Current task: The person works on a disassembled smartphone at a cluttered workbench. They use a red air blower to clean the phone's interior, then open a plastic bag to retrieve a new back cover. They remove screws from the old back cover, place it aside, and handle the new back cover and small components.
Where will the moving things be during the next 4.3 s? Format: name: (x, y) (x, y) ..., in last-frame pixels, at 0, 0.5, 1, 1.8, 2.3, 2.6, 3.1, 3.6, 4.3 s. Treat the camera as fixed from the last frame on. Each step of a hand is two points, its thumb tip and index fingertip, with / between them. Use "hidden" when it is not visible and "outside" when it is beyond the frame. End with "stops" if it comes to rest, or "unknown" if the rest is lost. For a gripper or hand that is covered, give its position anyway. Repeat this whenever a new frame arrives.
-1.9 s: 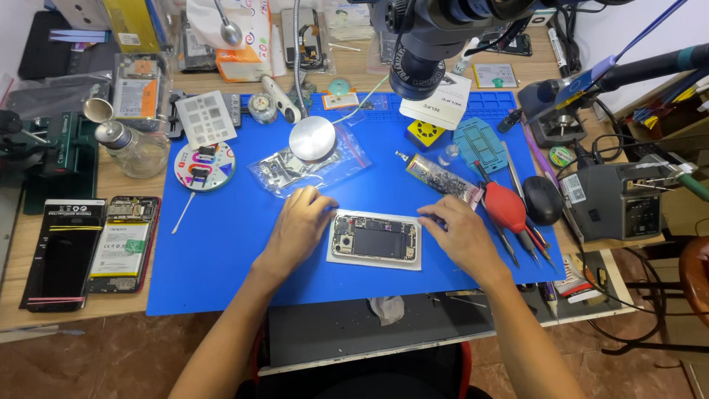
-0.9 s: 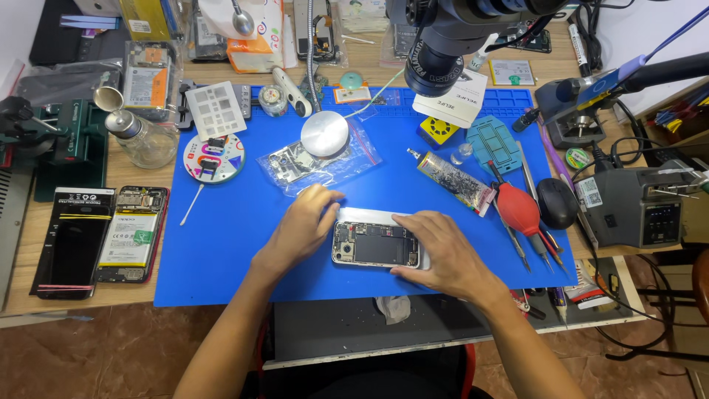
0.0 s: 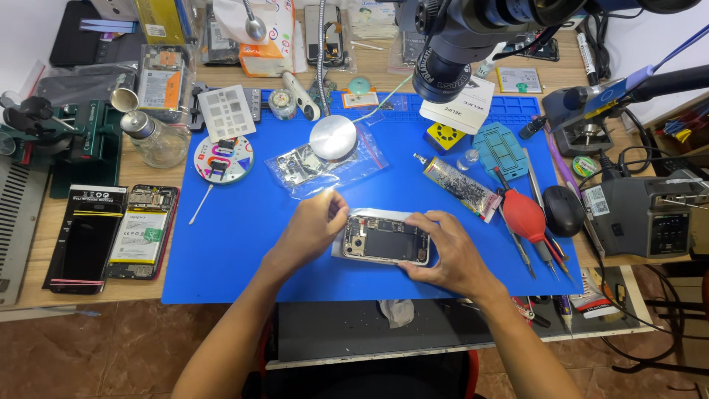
opened smartphone body: (385, 241) (380, 233) (406, 204) (372, 221) stops
white tissue sheet: (377, 233) (359, 213) (377, 223) (367, 226) stops
red air blower: (523, 215) (523, 215) (523, 215) (523, 215) (523, 213) (552, 215) (397, 219) (364, 222) (364, 221)
left hand: (348, 213)/(343, 213) (320, 209)/(317, 201) (366, 243)/(364, 241) (303, 211)/(302, 197) (334, 237)/(326, 198) (310, 229)/(313, 195) (300, 224)/(306, 195) (296, 220)/(303, 195) (295, 220)/(305, 197)
right hand: (404, 263)/(407, 219) (396, 254)/(400, 216) (421, 232)/(438, 195) (386, 244)/(394, 213) (518, 215)/(557, 198) (535, 231)/(582, 200) (397, 204)/(395, 210) (354, 196)/(362, 221) (361, 190)/(366, 223)

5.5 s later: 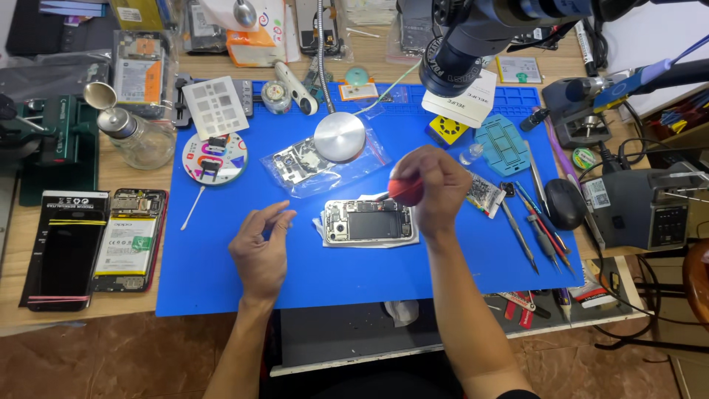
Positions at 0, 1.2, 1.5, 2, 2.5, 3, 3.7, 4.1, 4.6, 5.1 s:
red air blower: (405, 190) (445, 187) (432, 195) (549, 187) (542, 162) (535, 170) stops
clear zip bag with red strip: (325, 164) (325, 164) (325, 164) (325, 164) (338, 163) (330, 166) (323, 161) (318, 163) (312, 168) (292, 168)
phone back cover: (308, 161) (308, 161) (308, 161) (308, 161) (308, 161) (319, 157) (311, 160) (310, 163) (321, 162) (332, 156)
left hand: (291, 212)/(288, 203) (270, 211)/(271, 202) (272, 213)/(269, 198) (276, 211)/(277, 197) (315, 164)/(306, 134) (298, 146)/(295, 137) (277, 145)/(283, 149) (268, 144)/(279, 147) (252, 149)/(262, 148) (232, 143)/(248, 143)
right hand: (422, 151)/(405, 180) (470, 148)/(444, 183) (463, 159)/(437, 194) (598, 165)/(583, 168) (538, 162)/(564, 168) (365, 145)/(369, 123) (374, 127)/(362, 124) (359, 146)/(351, 137) (372, 136)/(366, 135) (378, 133)/(375, 130)

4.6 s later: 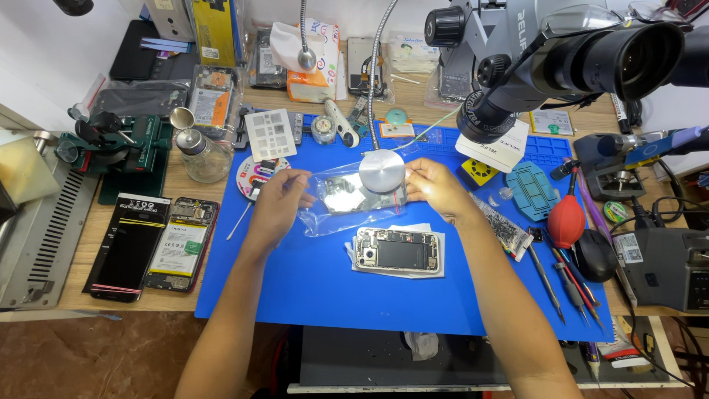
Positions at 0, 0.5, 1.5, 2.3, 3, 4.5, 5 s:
clear zip bag with red strip: (350, 197) (334, 196) (341, 195) (306, 194) (293, 200) stops
phone back cover: (359, 193) (369, 188) (374, 183) (389, 188) (397, 187) (382, 197) (383, 199)
left hand: (302, 176)/(310, 176) (287, 170)/(299, 171) (343, 226)/(334, 196) (330, 197)/(331, 192) (375, 184)/(370, 175) (364, 186)/(363, 176) (371, 191)/(366, 180)
right hand: (408, 173)/(402, 172) (414, 171)/(411, 168) (418, 170)/(415, 167) (431, 173)/(428, 169) (429, 175)/(426, 171) (400, 189)/(401, 173) (393, 186)/(395, 183)

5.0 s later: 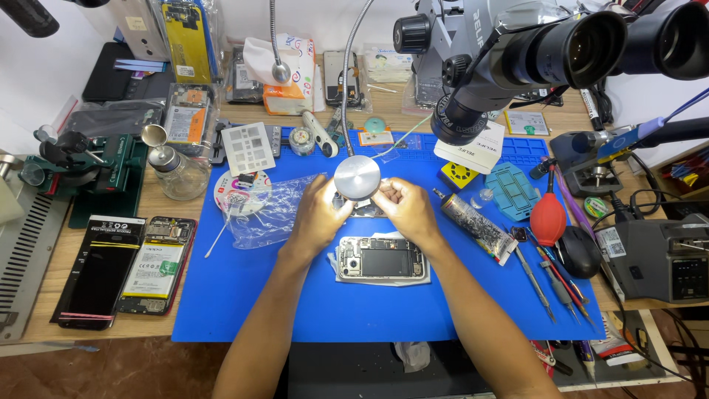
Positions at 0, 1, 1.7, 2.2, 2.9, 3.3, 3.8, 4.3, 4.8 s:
right hand: (373, 194)/(375, 191) (382, 191)/(380, 181) (376, 195)/(373, 183) (391, 189)/(382, 176) (388, 192)/(381, 173) (387, 191)/(378, 181) (376, 198)/(369, 186) (371, 200)/(370, 195) (365, 206)/(364, 203)

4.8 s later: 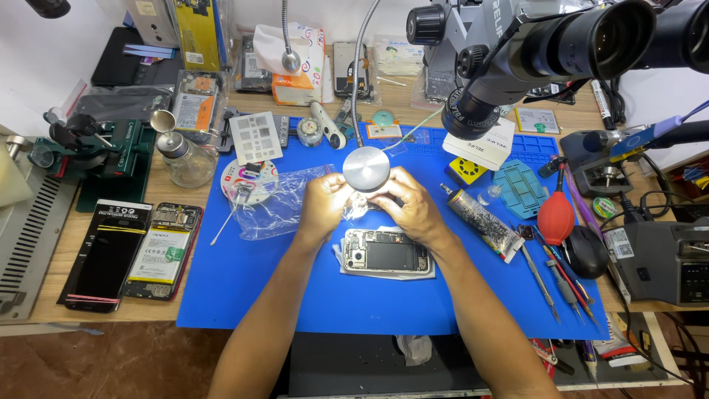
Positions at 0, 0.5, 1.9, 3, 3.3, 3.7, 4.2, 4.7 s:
clear zip bag with red strip: (278, 203) (278, 203) (286, 205) (234, 194) stops
phone back cover: (371, 199) (372, 198) (357, 196) stops
small clear bag of metal parts: (354, 205) (354, 204) (239, 206) (299, 233) (300, 229) (296, 232) (296, 235) (291, 235)
left hand: (353, 182)/(358, 184) (354, 179)/(359, 182) (256, 215)/(232, 198) (298, 213)/(303, 213) (293, 209)/(296, 211) (295, 212)/(298, 212) (300, 216)/(297, 215) (296, 217)/(293, 216)
right hand: (372, 199)/(371, 195) (373, 201)/(371, 200) (366, 198)/(367, 187) (314, 223)/(314, 211) (313, 226)/(311, 204) (308, 231)/(305, 224) (314, 234)/(308, 230) (309, 240)/(311, 244)

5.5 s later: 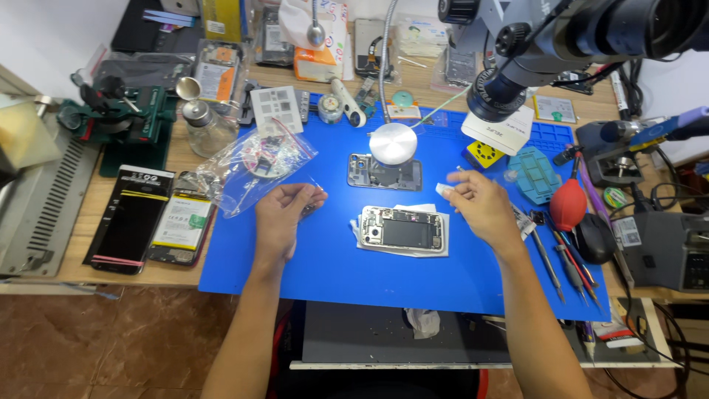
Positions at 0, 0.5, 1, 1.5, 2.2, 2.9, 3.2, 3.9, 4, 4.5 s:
small clear bag of metal parts: (309, 199) (309, 197) (309, 198) (317, 203) (326, 203) (333, 193) stops
left hand: (311, 185)/(309, 187) (304, 184)/(307, 186) (295, 181)/(309, 183) (313, 195)/(318, 183) (310, 189)/(317, 186) (336, 206)/(330, 182) (329, 191)/(330, 186) (325, 199)/(325, 189) (325, 200)/(326, 188) (328, 201)/(332, 195)
right hand: (445, 192)/(448, 181) (442, 193)/(447, 179) (440, 194)/(450, 182) (382, 192)/(381, 185) (337, 189)/(341, 191) (348, 175)/(348, 174) (341, 181)/(341, 169) (345, 184)/(348, 180) (344, 184)/(347, 180) (335, 198)/(348, 200)

